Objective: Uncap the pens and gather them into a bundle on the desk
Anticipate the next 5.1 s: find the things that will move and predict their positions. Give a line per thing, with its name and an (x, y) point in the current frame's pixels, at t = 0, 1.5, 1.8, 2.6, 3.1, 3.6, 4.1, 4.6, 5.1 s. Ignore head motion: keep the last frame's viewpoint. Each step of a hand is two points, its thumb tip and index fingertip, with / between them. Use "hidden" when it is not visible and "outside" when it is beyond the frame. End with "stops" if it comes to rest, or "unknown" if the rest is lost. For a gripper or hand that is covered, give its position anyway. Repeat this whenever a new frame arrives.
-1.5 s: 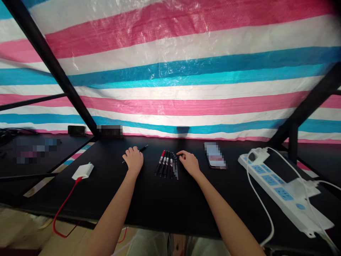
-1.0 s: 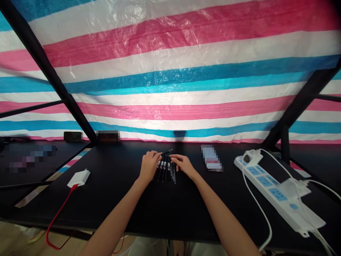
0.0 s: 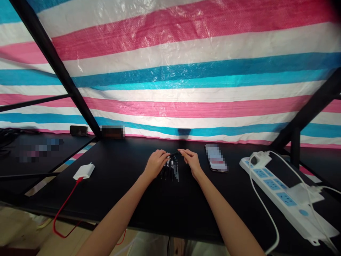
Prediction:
black pen: (169, 156) (158, 166) (158, 166) (158, 166) (159, 165) (159, 160) (162, 153) (165, 156) (166, 155)
thin pen refill: hidden hidden hidden hidden (178, 164) (183, 159) (187, 154) (186, 152) (187, 150)
left hand: (168, 159)/(170, 154) (160, 155)/(156, 160) (157, 155)/(154, 159) (160, 152)/(156, 153) (161, 157)/(155, 160) (159, 158)/(155, 161) (163, 154)/(160, 156) (165, 157)/(165, 157) (167, 157)/(166, 156)
right hand: (182, 151)/(179, 150) (185, 156)/(182, 158) (186, 156)/(183, 159) (179, 160)/(180, 161) (178, 163)/(180, 161) (184, 160)/(185, 159) (184, 153)/(184, 160) (182, 153)/(179, 152) (184, 150)/(180, 150)

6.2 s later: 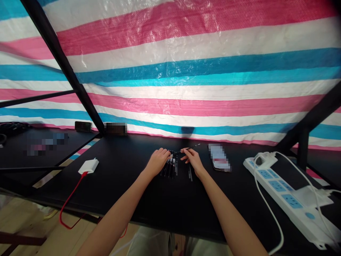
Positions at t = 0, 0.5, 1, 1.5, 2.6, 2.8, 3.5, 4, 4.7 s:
black pen: (169, 154) (166, 144) (148, 151) (149, 155) stops
red-grip pen: (166, 163) (166, 163) (166, 163) (166, 163) (167, 157) (166, 158) (171, 156) stops
thin pen refill: (188, 148) (171, 131) hidden hidden hidden hidden hidden hidden hidden
thin pen refill: hidden (193, 171) (193, 171) (187, 172) (181, 172) (182, 162) (190, 159) (188, 150) (187, 147)
left hand: (171, 157)/(170, 157) (164, 148)/(164, 148) (152, 150)/(150, 151) (167, 156)/(164, 157) (166, 158)/(163, 159) (166, 158)/(163, 159) (172, 156)/(171, 156) stops
right hand: (185, 150)/(182, 150) (190, 151)/(192, 155) (190, 158)/(191, 153) (185, 162)/(184, 156) (181, 164)/(182, 163) (182, 163)/(184, 162) (187, 150)/(188, 153) (198, 144)/(194, 147) (182, 150)/(182, 143)

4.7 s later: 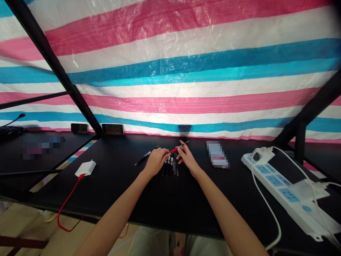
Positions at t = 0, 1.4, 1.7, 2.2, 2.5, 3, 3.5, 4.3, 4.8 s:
red-grip pen: (168, 154) (143, 156) stops
black pen: (165, 163) (165, 163) (165, 163) (164, 155) (168, 153) stops
thin pen refill: hidden (186, 156) (183, 156) (181, 151) (188, 144) (190, 145) stops
left hand: (169, 154)/(169, 155) (165, 157)/(160, 159) (167, 158)/(161, 160) (166, 155)/(164, 157) (170, 155)/(169, 155) stops
right hand: (178, 149)/(179, 142) (189, 160)/(190, 159) (184, 160)/(187, 161) (179, 152)/(179, 155) (189, 144)/(186, 144) (191, 143)/(189, 145) (193, 142)/(191, 145) stops

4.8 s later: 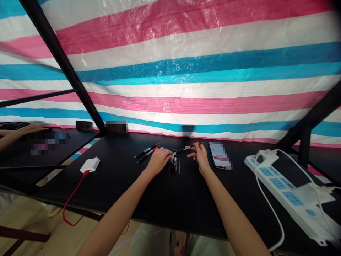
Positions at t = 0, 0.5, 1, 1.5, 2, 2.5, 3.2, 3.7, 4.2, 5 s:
black pen: (174, 153) (175, 154) (172, 149) (159, 153) (151, 155) stops
black pen: (172, 164) (172, 164) (172, 164) (172, 164) (172, 164) (170, 158) (171, 154) (174, 154) (172, 153) (170, 150)
thin pen refill: (180, 165) (180, 165) (180, 165) (180, 165) (179, 165) (189, 161) (191, 154) (192, 147) stops
left hand: (173, 156)/(173, 156) (174, 156)/(173, 157) (171, 151)/(170, 151) (160, 152)/(157, 154) (171, 155)/(168, 155) (169, 161)/(168, 159) (173, 156)/(171, 155) (175, 157)/(174, 156) (173, 155)/(172, 154) (171, 153)/(170, 151)
right hand: (197, 143)/(195, 146) (197, 143)/(195, 145) (181, 152)/(180, 153) (179, 159)/(178, 160) (178, 162)/(178, 161) (189, 157)/(189, 155) (194, 158)/(195, 158) (190, 146)/(186, 150) (188, 145)/(181, 149) (191, 144)/(182, 146)

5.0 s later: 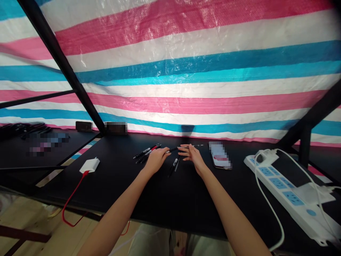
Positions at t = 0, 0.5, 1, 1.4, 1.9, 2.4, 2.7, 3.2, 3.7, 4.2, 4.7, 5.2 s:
black pen: (169, 150) (170, 151) (171, 152) (172, 152) (172, 153) (171, 153) (171, 153) (167, 150) (164, 154) (151, 157) stops
black pen: (175, 164) (175, 164) (175, 164) (175, 164) (175, 164) (175, 164) (175, 164) (175, 164) (175, 164) (175, 164) (168, 157) (171, 155)
thin pen refill: (177, 166) (177, 166) (177, 166) (177, 166) (177, 166) (177, 166) (177, 166) (177, 166) (177, 164) (186, 154) (188, 153) (193, 147)
left hand: (170, 153)/(170, 151) (171, 154)/(171, 152) (172, 155)/(171, 152) (172, 154)/(171, 152) (173, 156)/(173, 153) (172, 155)/(173, 153) (172, 156)/(173, 154) (170, 152)/(170, 149) (165, 155)/(164, 154) (170, 155)/(167, 154) (169, 157)/(166, 159) (172, 155)/(170, 156)
right hand: (190, 144)/(182, 146) (190, 144)/(181, 147) (191, 143)/(183, 146) (192, 143)/(184, 146) (191, 143)/(183, 145) (192, 143)/(184, 146) (191, 143)/(183, 146) (178, 155)/(178, 155) (176, 163)/(176, 164) (186, 158)/(190, 156) (189, 159)/(191, 160) (188, 146)/(185, 149)

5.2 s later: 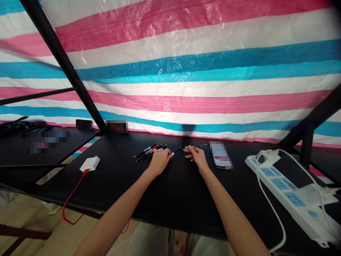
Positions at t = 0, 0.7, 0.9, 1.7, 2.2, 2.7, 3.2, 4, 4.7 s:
black pen: (172, 154) (174, 154) (174, 154) (175, 154) (172, 148) (164, 150) (162, 153) hidden hidden
left hand: (173, 155)/(170, 155) (173, 155)/(172, 155) (174, 155)/(173, 156) (174, 155)/(173, 155) (170, 150)/(170, 150) (163, 148)/(161, 153) (163, 154)/(160, 154) (162, 152)/(162, 153) (164, 152)/(165, 151)
right hand: (189, 146)/(185, 148) (191, 145)/(186, 148) (191, 145)/(187, 148) (184, 148)/(179, 149) (182, 149)/(178, 149) (182, 151)/(177, 151) (179, 155)/(175, 156) stops

